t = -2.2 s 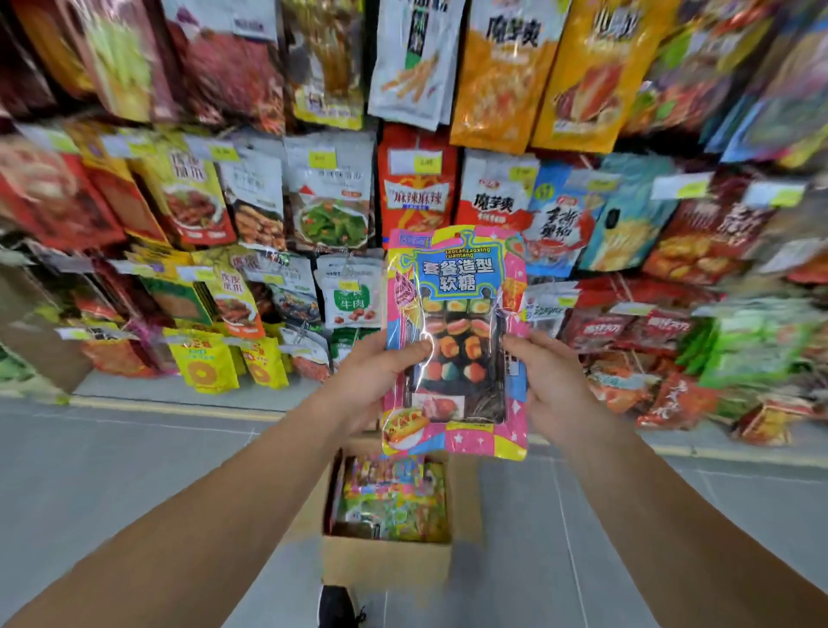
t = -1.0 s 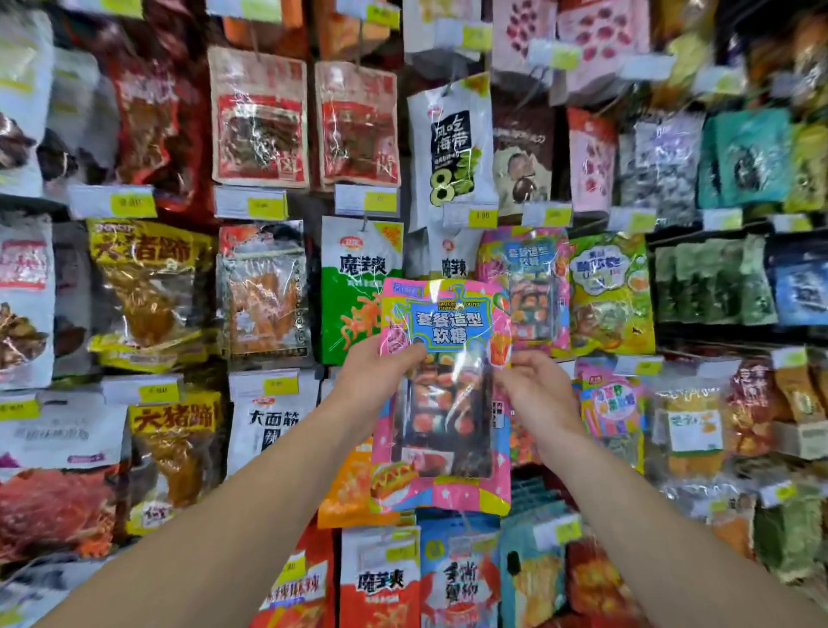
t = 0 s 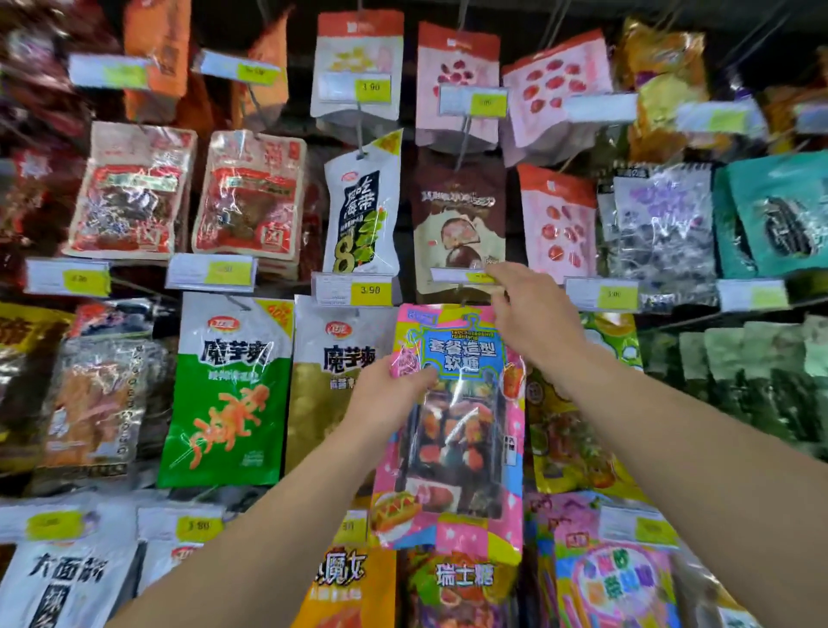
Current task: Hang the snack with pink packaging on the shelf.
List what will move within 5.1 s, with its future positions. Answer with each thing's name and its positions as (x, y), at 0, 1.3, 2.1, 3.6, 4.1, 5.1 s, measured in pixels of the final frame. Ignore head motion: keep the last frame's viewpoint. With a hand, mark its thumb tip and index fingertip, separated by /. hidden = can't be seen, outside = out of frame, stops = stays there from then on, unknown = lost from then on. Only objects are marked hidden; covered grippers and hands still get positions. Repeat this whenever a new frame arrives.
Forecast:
pink gummy candy pack: (452, 430) (485, 410) (411, 423) hidden hidden hidden
left hand: (439, 371)/(435, 364) (438, 420)/(415, 386) (390, 496)/(385, 442) unknown
right hand: (496, 293)/(487, 267) (495, 434)/(510, 391) (447, 514)/(469, 454) unknown

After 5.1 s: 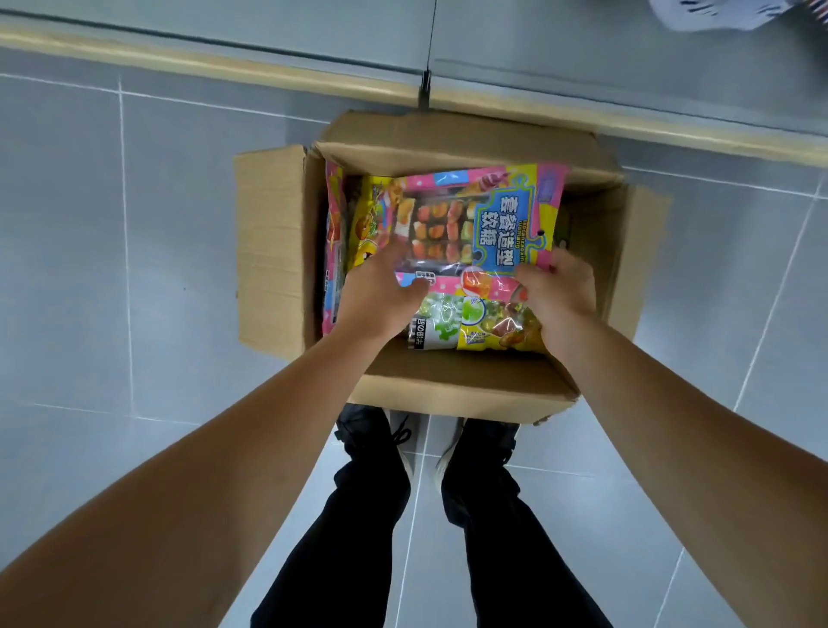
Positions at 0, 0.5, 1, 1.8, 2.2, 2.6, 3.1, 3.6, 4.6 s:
pink gummy candy pack: (468, 230) (507, 337) hidden hidden hidden hidden hidden hidden hidden
left hand: (423, 279)/(417, 250) (431, 357)/(436, 311) unknown
right hand: (517, 269)/(515, 268) (599, 339)/(573, 308) unknown

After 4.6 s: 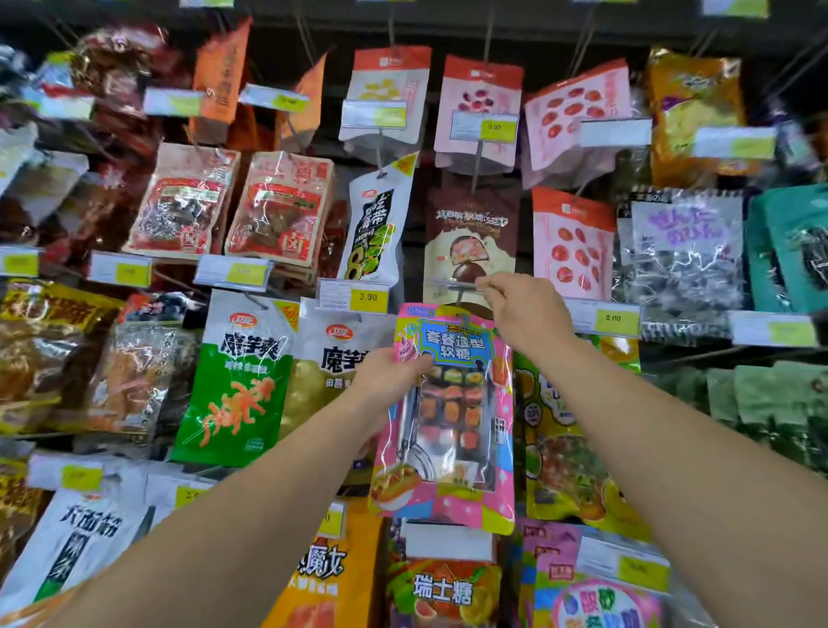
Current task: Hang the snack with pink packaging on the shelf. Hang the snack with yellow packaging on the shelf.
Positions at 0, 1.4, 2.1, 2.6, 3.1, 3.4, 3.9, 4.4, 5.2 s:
price tag holder with yellow label: (458, 285) (457, 304) stops
left hand: (432, 360)/(431, 362) (418, 479)/(404, 423) outside/(269, 595) unknown
right hand: (488, 285)/(477, 286) (460, 475)/(487, 431) outside unknown

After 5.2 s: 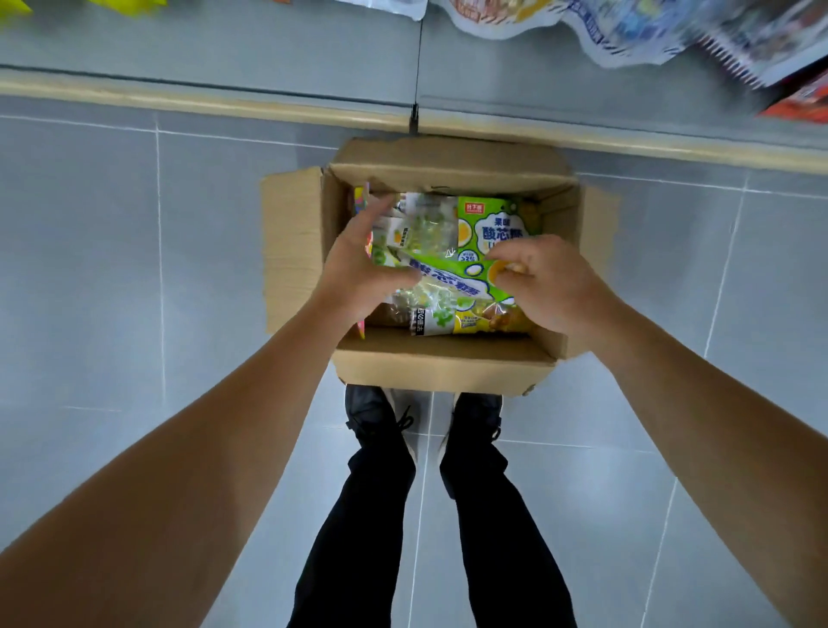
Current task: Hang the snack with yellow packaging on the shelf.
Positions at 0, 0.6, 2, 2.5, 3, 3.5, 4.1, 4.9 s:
yellow-green sour candy bag: (446, 276) (374, 329) hidden hidden hidden hidden hidden hidden
left hand: (421, 284)/(401, 211) (247, 249)/(278, 241) unknown
right hand: (494, 269)/(482, 257) (487, 419)/(494, 382) unknown

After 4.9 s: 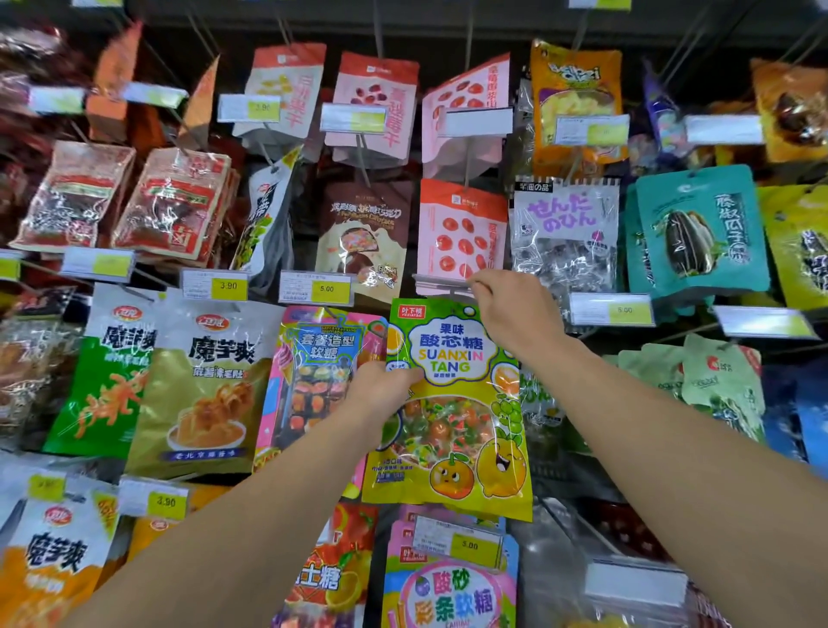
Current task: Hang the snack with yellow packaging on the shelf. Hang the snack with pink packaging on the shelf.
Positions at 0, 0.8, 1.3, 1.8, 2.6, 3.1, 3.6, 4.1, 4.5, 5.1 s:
yellow-green sour candy bag: (449, 407) (438, 415) (445, 415) (430, 409) (413, 409) stops
price tag holder with yellow label: (446, 285) (450, 303) stops
left hand: (424, 363)/(417, 371) (412, 394)/(386, 392) (406, 462)/(401, 405) (371, 487)/(365, 437) unknown
right hand: (481, 282)/(476, 293) (467, 421)/(499, 369) (456, 473)/(488, 416) (438, 532)/(480, 469) unknown

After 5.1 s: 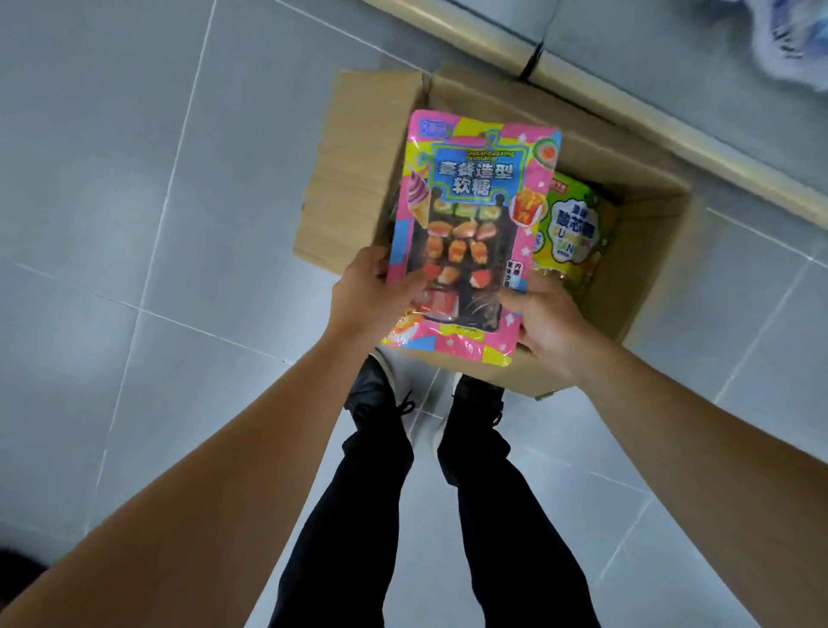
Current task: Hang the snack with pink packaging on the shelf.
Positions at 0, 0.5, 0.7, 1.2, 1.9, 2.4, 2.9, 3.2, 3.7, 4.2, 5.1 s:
pink gummy candy pack: (471, 236) (665, 330) hidden hidden hidden hidden hidden hidden hidden hidden hidden
left hand: (427, 270)/(414, 265) (511, 366)/(535, 354) unknown
right hand: (495, 292)/(478, 275) (657, 444)/(632, 418) unknown

